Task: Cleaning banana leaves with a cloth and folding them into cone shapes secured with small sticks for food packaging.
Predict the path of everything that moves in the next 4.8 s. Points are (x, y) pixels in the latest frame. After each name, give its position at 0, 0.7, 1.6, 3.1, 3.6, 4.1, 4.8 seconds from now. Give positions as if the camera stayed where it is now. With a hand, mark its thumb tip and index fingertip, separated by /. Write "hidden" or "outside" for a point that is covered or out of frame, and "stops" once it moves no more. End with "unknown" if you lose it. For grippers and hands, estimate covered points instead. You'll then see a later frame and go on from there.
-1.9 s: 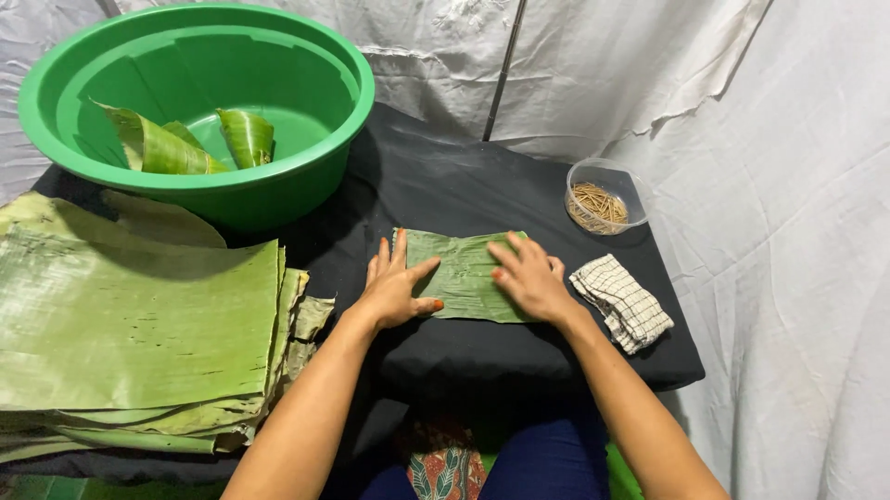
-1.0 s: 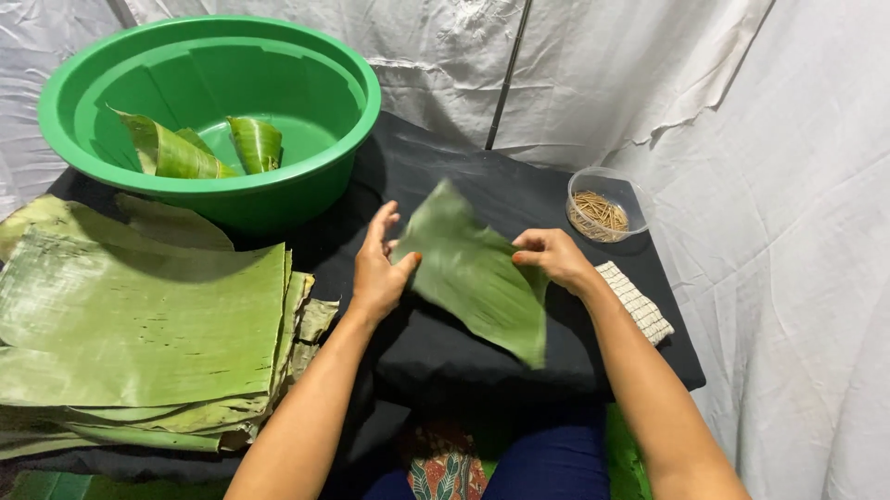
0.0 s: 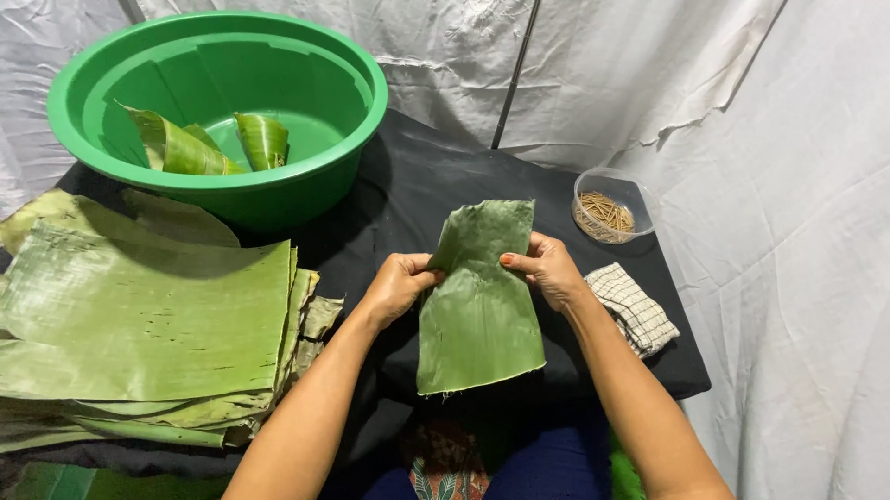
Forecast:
green banana leaf piece: (478, 299) (475, 289) (472, 283) (486, 279) (491, 287) (483, 296) (492, 300)
left hand: (441, 280)/(450, 269) (434, 271)/(451, 255) (440, 260)/(450, 244) (436, 259)/(449, 242) (435, 273)/(451, 253) (441, 276)/(446, 258) (433, 274)/(450, 267)
right hand: (500, 259)/(504, 246) (526, 240)/(533, 229) (494, 262)/(501, 245) (516, 269)/(513, 258) (530, 258)/(513, 263) (515, 276)/(509, 250) (506, 289)/(501, 268)

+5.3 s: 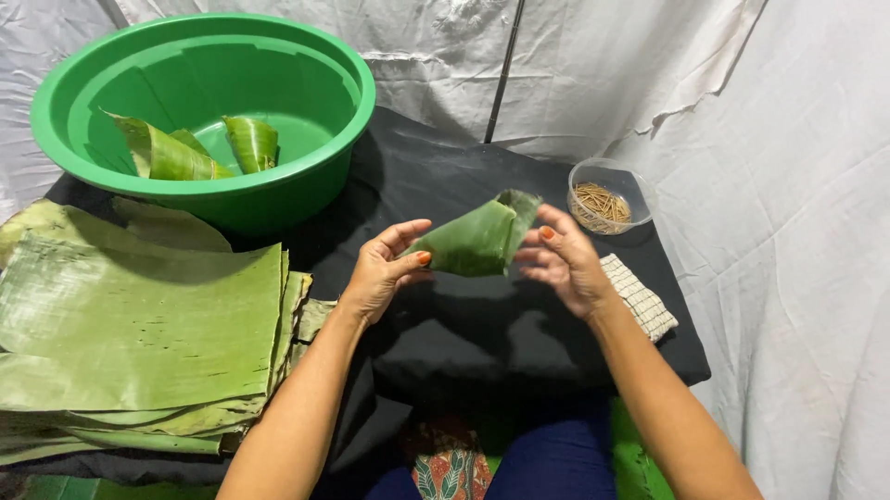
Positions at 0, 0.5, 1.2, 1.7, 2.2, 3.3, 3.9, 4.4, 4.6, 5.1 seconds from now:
green banana leaf piece: (477, 239) (492, 262) (531, 229) (527, 247) (517, 251) (505, 256) (502, 244) (541, 213) (554, 195) (559, 198)
left hand: (431, 256)/(427, 224) (458, 307)/(472, 263) (522, 306)/(515, 232) (524, 280)/(499, 213) (520, 260)/(497, 266) (517, 281)/(515, 261) (506, 260)/(503, 175) (541, 236)/(555, 196) (557, 213)/(567, 176) (558, 211)/(561, 191)
right hand: (543, 227)/(536, 208) (499, 250)/(500, 235) (529, 251)/(543, 221) (532, 284)/(532, 231) (508, 308)/(509, 250) (520, 305)/(521, 267) (542, 264)/(539, 247) (597, 221)/(593, 211) (612, 203)/(609, 192) (631, 197)/(627, 189)

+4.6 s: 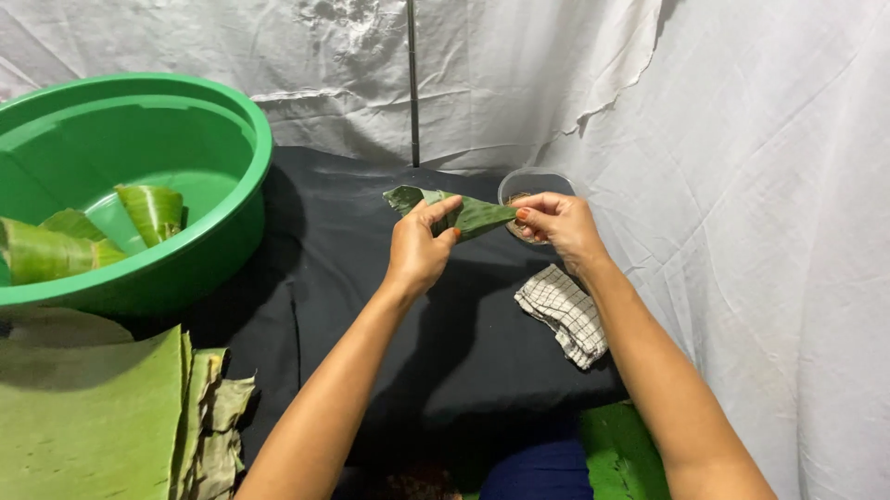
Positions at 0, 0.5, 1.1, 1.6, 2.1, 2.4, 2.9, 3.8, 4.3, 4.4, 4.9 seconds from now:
small wooden stick: hidden hidden hidden (529, 201) (480, 225) hidden hidden (472, 236) (468, 237) (468, 239) (461, 237)
left hand: (460, 234)/(464, 194) (474, 226)/(473, 206) (472, 229)/(469, 209) (472, 229)/(470, 208) (474, 229)/(475, 212) (473, 231)/(478, 222) (469, 235)/(476, 223) (463, 234)/(460, 204) (453, 230)/(454, 208) (453, 233)/(453, 209) (455, 236)/(446, 201)
right hand: (519, 212)/(516, 201) (546, 200)/(540, 193) (518, 216)/(517, 214) (545, 207)/(530, 200) (492, 232)/(487, 227) (485, 234)/(480, 229) (481, 234)/(482, 232) (478, 237)/(479, 232) (474, 237)/(476, 233) (471, 239)/(473, 235) (466, 235)/(483, 236)

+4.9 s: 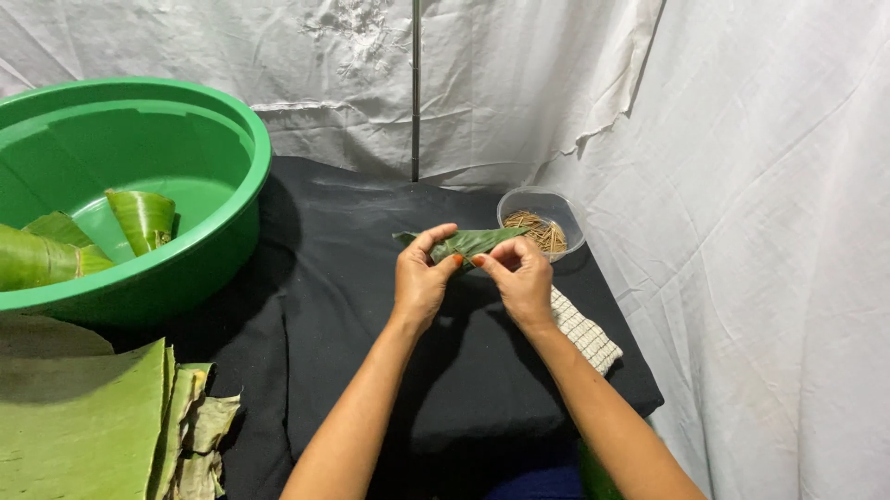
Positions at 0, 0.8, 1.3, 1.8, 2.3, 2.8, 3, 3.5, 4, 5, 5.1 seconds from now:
green banana leaf piece: (464, 244) (415, 269) (400, 269) (400, 288) (431, 292) (432, 313) (424, 325) (417, 351) (406, 356) (401, 348) (400, 351)
small wooden stick: (466, 260) (406, 271) (394, 266) (399, 280) (405, 294) (411, 309) (402, 321) (390, 334) (385, 343) stops
left hand: (461, 259)/(453, 224) (379, 257)/(358, 208) (377, 284)/(379, 270) (381, 303)/(384, 292) (389, 319)/(403, 319) (390, 353)/(387, 262) (383, 352)/(398, 303) (354, 353)/(392, 313) (350, 342)/(390, 320) (345, 335)/(381, 314) (348, 332)/(381, 314)
right hand: (471, 258)/(489, 260) (477, 289)/(476, 274) (464, 313)/(464, 294) (444, 335)/(446, 301) (462, 321)/(444, 278) (457, 296)/(452, 280) (443, 307)/(443, 287) (443, 345)/(445, 320) (442, 359)/(449, 335) (439, 338)/(438, 333) (438, 344)/(431, 331)

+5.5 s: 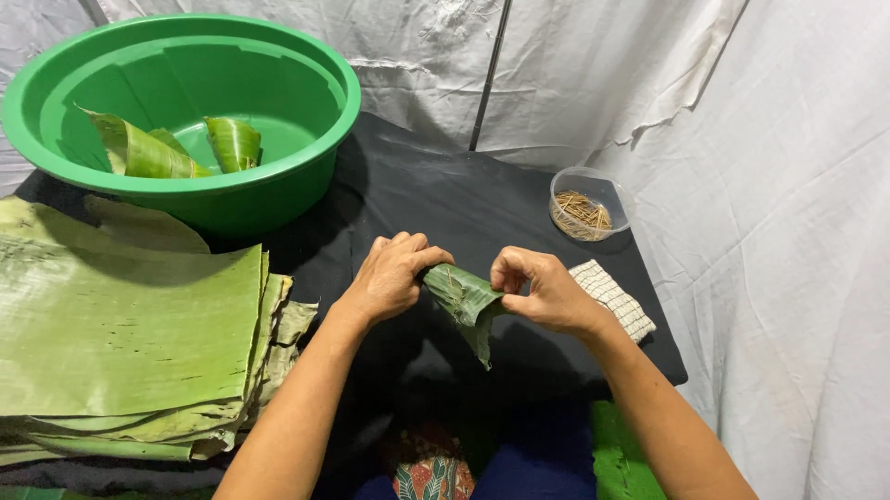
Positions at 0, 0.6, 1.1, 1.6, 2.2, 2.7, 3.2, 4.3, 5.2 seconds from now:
green banana leaf piece: (464, 300) (469, 301) (459, 299) (459, 299) (457, 303) (466, 303) (468, 291) (477, 264) (470, 238)
small wooden stick: (451, 286) (455, 284) (448, 285) (449, 284) (448, 285) (449, 279) (451, 268) (474, 258) (477, 243)
left hand: (417, 275)/(447, 266) (422, 273)/(451, 269) (409, 272)/(439, 266) (408, 273)/(436, 266) (406, 277)/(435, 274) (401, 290)/(437, 283) (411, 302)/(437, 290) (448, 299)/(453, 260) (444, 273)/(439, 236)
right hand: (503, 304)/(499, 293) (510, 298)/(515, 296) (490, 299)/(488, 295) (494, 291)/(495, 299) (497, 305)/(494, 304) (494, 274)/(491, 271) (497, 272)/(502, 243) (497, 249)/(490, 250) (502, 243)/(513, 221)

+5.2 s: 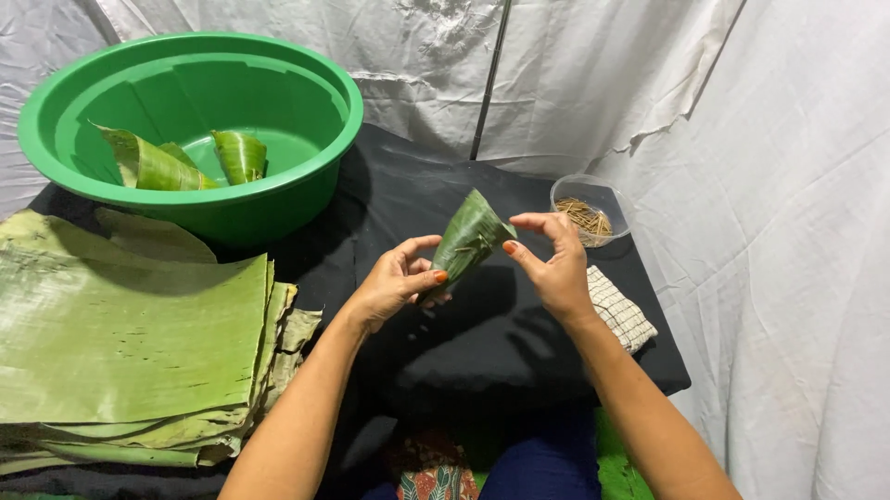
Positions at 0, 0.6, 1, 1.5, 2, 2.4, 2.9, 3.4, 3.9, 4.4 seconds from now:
green banana leaf piece: (469, 240) (449, 230) (450, 224) (440, 237) (442, 249) (437, 250) (433, 251) (442, 239) (452, 244) (458, 243)
small wooden stick: (476, 246) (449, 243) (458, 251) (441, 251) (445, 260) (449, 259) (450, 259) hidden hidden hidden
left hand: (443, 276)/(439, 239) (448, 270)/(419, 229) (446, 258)/(440, 240) (449, 266)/(424, 221) (438, 251)/(434, 254) (442, 251)/(445, 250) (449, 252)/(451, 256) (438, 260)/(439, 247) stops
right hand: (500, 245)/(511, 223) (459, 260)/(474, 228) (459, 267)/(472, 226) (458, 270)/(466, 233) (455, 275)/(464, 259) (454, 269)/(466, 261) (451, 264)/(462, 268) (480, 264)/(476, 242) (504, 274)/(506, 251) (489, 288)/(494, 257)

